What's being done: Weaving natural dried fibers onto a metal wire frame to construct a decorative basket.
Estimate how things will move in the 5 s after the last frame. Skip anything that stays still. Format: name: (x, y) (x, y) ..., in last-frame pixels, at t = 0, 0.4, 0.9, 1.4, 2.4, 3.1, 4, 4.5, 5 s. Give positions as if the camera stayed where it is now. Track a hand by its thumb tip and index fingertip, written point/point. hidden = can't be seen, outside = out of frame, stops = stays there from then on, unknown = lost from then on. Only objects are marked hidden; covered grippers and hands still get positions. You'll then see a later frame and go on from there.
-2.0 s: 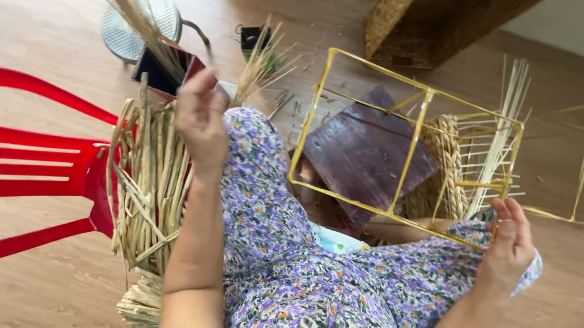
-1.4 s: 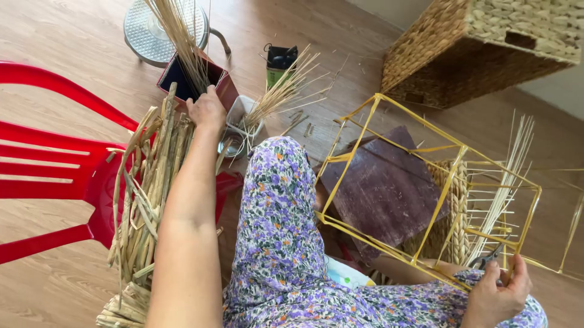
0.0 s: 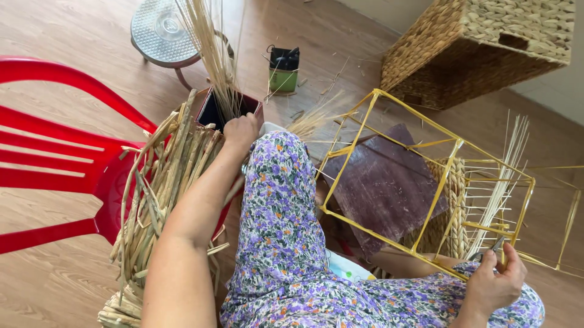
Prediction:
yellow wire basket frame: (427, 187) (427, 187) (431, 185) (435, 180) (434, 178) (428, 183) (454, 217) stops
dark red box: (230, 111) (232, 111) (252, 110) (256, 105) stops
bundle of long thin sticks: (210, 53) (204, 56) (176, 68) (168, 109) (177, 118) stops
white container of short sticks: (278, 129) (282, 121) (284, 102) (267, 81) (274, 85) stops
flat dried fiber strip: hidden hidden hidden hidden (148, 195) (143, 168) (332, 241) (430, 290) (460, 281)
left hand: (252, 123)/(249, 123) (257, 113)/(254, 113) (257, 139)/(252, 137) (275, 127)/(273, 131) (179, 198)/(168, 195) (134, 179)/(135, 177) (264, 272)/(278, 272) (415, 310)/(423, 297) (464, 296)/(472, 290)
right hand: (489, 255)/(502, 252) (489, 255)/(501, 252) (493, 255)/(498, 249) (496, 254)/(497, 247) (486, 265)/(491, 255) (480, 266)/(489, 258) (458, 289)/(459, 268) (461, 290)/(459, 274) (461, 286)/(464, 277)

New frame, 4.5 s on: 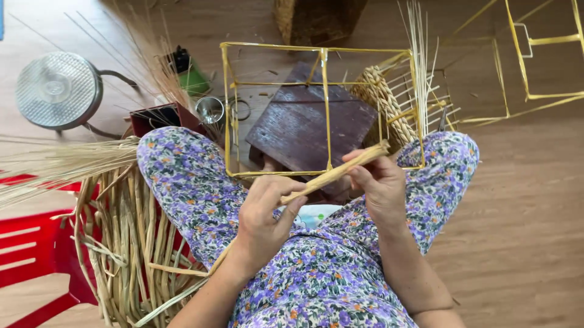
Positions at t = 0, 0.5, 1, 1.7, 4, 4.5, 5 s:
flat dried fiber strip: (324, 179) (339, 157) (334, 156) (331, 170) hidden hidden (471, 157)
left hand: (307, 198)/(304, 184) (339, 165)/(335, 155) (334, 161)/(328, 159) (329, 162)/(325, 160) unknown
right hand: (356, 166)/(353, 156) (351, 162)/(351, 154) (341, 162)/(341, 158) (342, 164)/(343, 153) unknown

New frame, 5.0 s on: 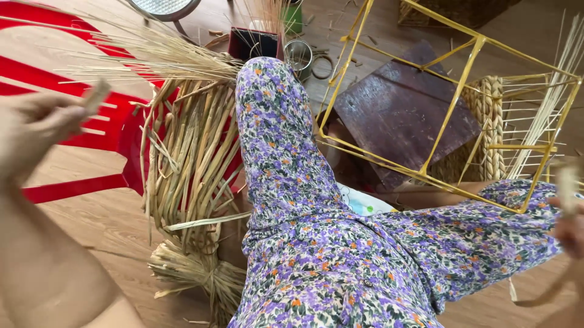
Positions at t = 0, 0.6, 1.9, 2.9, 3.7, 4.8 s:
flat dried fiber strip: (566, 214) (382, 185) (322, 164) (383, 63) (368, 73) (370, 79)
split length of dried fiber: (91, 100) hidden (181, 147) stops
left hand: (83, 109)/(86, 113) (223, 103)/(227, 98) (304, 141)/(310, 133) (327, 135)/(323, 131) (314, 136)/(310, 127) (106, 4)/outside
right hand: (545, 217)/(533, 207) (365, 176)/(369, 174) (321, 170)/(324, 162) (395, 115)/(380, 113) (340, 111)/(340, 103) (447, 108)/(439, 93)

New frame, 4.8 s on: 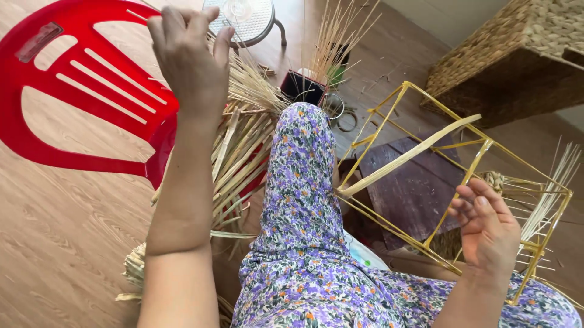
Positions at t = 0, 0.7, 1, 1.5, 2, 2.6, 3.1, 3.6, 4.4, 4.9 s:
flat dried fiber strip: (406, 157) (406, 157) (406, 157) (406, 157) (406, 157) (406, 157) (406, 157) (406, 157) (416, 154) (420, 144)
long thin pale stick: hidden hidden (238, 31) (369, 87) (583, 179) (504, 181) (503, 204) (494, 212) (546, 233) outside
left hand: (235, 35)/(223, 21) (242, 26)/(227, 15) (253, 26)/(247, 26) (556, 118)/(578, 105) (458, 162)/(478, 130) (389, 236)/(386, 239) (337, 201)/(338, 194) (337, 208)/(340, 201) (356, 194)/(357, 185) (356, 189)/(357, 181)
right hand: (480, 198)/(475, 183) (454, 196)/(445, 184) (445, 195)/(436, 183) (414, 170)/(425, 142) outside (480, 190)/(475, 185) (488, 198)/(481, 197) (517, 213)/(511, 212) outside outside

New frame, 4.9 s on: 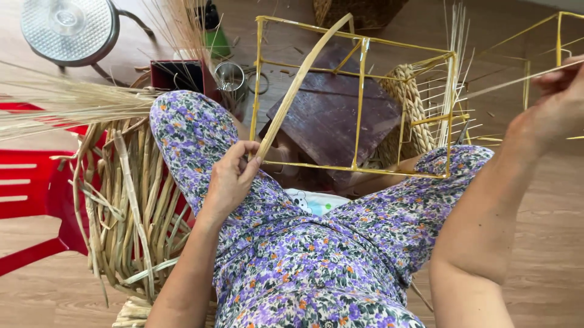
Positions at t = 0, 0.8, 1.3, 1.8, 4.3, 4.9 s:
long thin pale stick: (538, 75) (398, 94) (546, 60) (445, 154) (427, 76) (414, 88)
long thin pale stick: hidden hidden hidden hidden outside (351, 20)
left hand: (259, 158)/(257, 150) (246, 164)/(237, 139) (247, 163)/(240, 139) (230, 169)/(223, 153) outside (271, 73)/outside
right hand: outside/(565, 78) (408, 70)/(404, 73) (572, 46)/(556, 43) (450, 86)/(438, 97) (392, 264)/(359, 230) (406, 9)/(373, 11)

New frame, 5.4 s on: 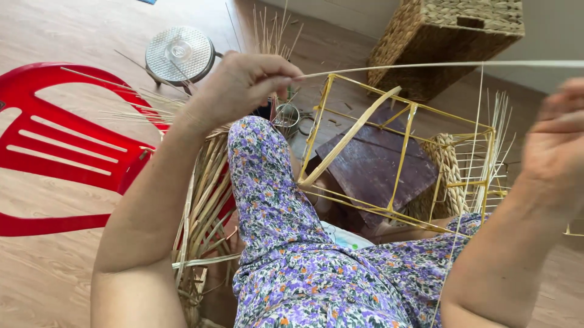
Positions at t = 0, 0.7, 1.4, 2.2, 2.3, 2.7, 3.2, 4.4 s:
long thin pale stick: (438, 64) (396, 44) (247, 88) (205, 54) (224, 69) (215, 64) hidden hidden
left hand: (291, 82)/(302, 78) (259, 73)/(261, 62) (248, 65)/(249, 53) (229, 80)/(231, 76) (237, 89)/(237, 87) (231, 82)/(232, 82) (191, 96)/(176, 80) (111, 131)/(107, 124)
right hand: (576, 91)/(561, 82) (453, 20)/(438, 24) (259, 90)/(257, 79) (305, 122)/(297, 116) (306, 128)/(298, 122) (331, 144)/(322, 136) (345, 159)/(335, 150) (341, 175)/(332, 166)

